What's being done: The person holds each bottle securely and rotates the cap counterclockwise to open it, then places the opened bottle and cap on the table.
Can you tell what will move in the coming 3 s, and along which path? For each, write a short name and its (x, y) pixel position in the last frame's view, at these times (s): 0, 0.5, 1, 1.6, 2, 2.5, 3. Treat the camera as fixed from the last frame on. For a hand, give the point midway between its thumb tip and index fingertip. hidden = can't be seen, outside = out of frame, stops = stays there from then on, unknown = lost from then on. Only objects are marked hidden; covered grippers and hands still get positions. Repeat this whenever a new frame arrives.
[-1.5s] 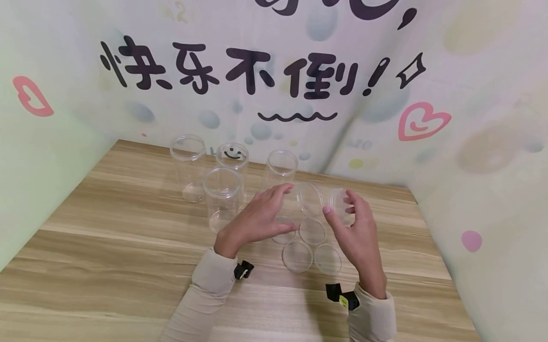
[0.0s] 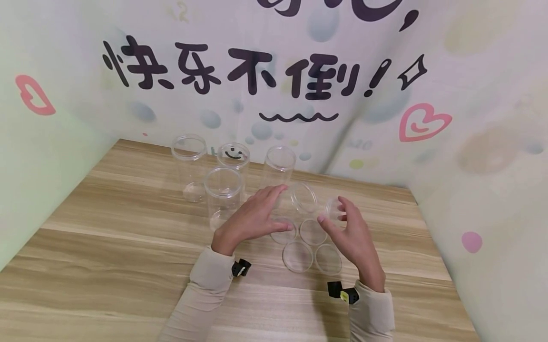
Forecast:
clear plastic jar: (289, 204) (284, 203) (276, 202) (270, 205) stops
clear round plastic lid: (337, 212) (335, 215) (337, 219) (345, 221) (348, 223) (347, 225) (345, 232)
left hand: (289, 205) (284, 204) (277, 202) (267, 202) (264, 203) (255, 214) (246, 239)
right hand: (328, 207) (325, 210) (331, 213) (341, 218) (342, 221) (342, 223) (345, 227)

